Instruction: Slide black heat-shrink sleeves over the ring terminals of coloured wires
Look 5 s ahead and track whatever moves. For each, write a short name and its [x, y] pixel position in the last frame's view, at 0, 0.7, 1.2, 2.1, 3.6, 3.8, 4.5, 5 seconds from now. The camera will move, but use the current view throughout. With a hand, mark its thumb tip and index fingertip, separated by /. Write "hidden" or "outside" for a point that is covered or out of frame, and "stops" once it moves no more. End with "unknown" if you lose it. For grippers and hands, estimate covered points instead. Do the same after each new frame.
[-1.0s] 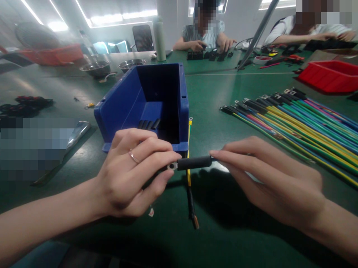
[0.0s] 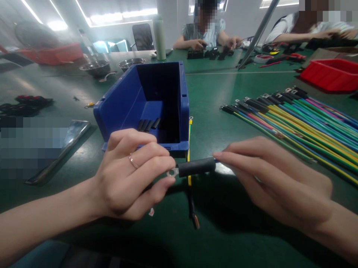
blue wire with ring terminal: [216, 161] [220, 166] [218, 166] [218, 168] [227, 133] [229, 135] [234, 130] [242, 120]
black heat-shrink sleeve: [197, 167] [196, 172] [198, 169] [197, 170] [212, 129] [214, 129] [214, 124] [222, 112]
left hand: [166, 173]/[170, 166] [165, 173]/[165, 173] [168, 173]/[169, 174] [169, 170]/[169, 181] [189, 209]/[193, 203] [189, 210]/[192, 204] [185, 203]/[196, 201] [187, 205]/[190, 204]
right hand: [231, 161]/[217, 156] [232, 165]/[214, 163] [234, 160]/[217, 165] [222, 169]/[209, 159] [232, 137]/[230, 137] [231, 139]/[229, 135] [242, 139]/[244, 136] [242, 137]/[244, 128]

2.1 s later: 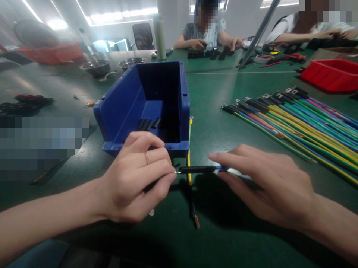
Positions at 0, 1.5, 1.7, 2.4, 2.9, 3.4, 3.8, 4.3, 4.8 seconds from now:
blue wire with ring terminal: [219, 168] [228, 133] [229, 135] [234, 130] [242, 120] [244, 117] stops
black heat-shrink sleeve: [197, 170] [213, 129] [214, 129] [215, 124] [222, 112] [226, 109] stops
yellow-green wire with ring terminal: [190, 178] [190, 178] [190, 178] [188, 173] [187, 176] [189, 181] [197, 188] [217, 171] [224, 165]
left hand: [169, 170]/[170, 181] [190, 209]/[194, 203] [190, 210]/[192, 204] [186, 203]/[196, 200] [187, 205]/[190, 204] [180, 201]/[194, 212] [188, 233]/[190, 226] unknown
right hand: [223, 169]/[209, 159] [232, 137]/[231, 136] [231, 139]/[230, 135] [242, 139]/[244, 136] [242, 137]/[245, 128] [238, 133]/[235, 129] [200, 166]/[198, 177] [216, 150]/[207, 150] [217, 143]/[207, 141]

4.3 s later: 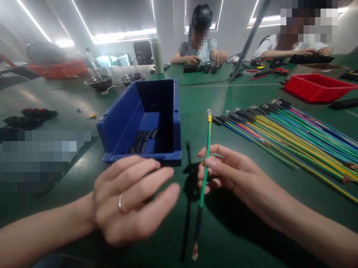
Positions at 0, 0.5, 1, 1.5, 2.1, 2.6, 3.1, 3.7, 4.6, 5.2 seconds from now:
yellow-green wire with ring terminal: [205, 179] [213, 173] [213, 172] [239, 152] [212, 153] [207, 163] [206, 167] [205, 169] [199, 177] [201, 171]
black heat-shrink sleeve: hidden hidden hidden [153, 155] [152, 152] [155, 154] [155, 162] [160, 169] [168, 177] [173, 169]
right hand: [203, 159]/[197, 159] [205, 153]/[198, 150] [203, 155]/[199, 153] [225, 135]/[219, 153] [216, 159]/[206, 155] [213, 167]/[200, 163] [213, 169]/[199, 165] [214, 171]/[198, 166] [210, 180]/[195, 173] [210, 171]/[200, 168]

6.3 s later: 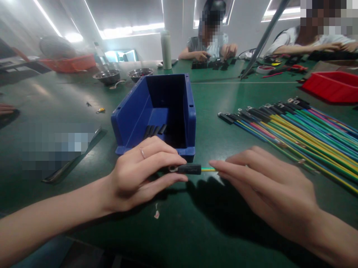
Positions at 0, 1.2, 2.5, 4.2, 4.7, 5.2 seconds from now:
yellow-green wire with ring terminal: [214, 170] [216, 163] [214, 167] [217, 172] [228, 150] [233, 138]
black heat-shrink sleeve: [190, 170] [194, 164] [190, 166] [185, 165] [205, 139] [216, 125]
left hand: [183, 177]/[185, 164] [176, 169]/[175, 166] [174, 167]/[180, 159] [167, 159]/[166, 166] [169, 163]/[173, 165] [188, 207]/[188, 204]
right hand: [225, 169]/[213, 165] [230, 165]/[218, 161] [229, 171]/[218, 164] [226, 179]/[215, 170] unknown

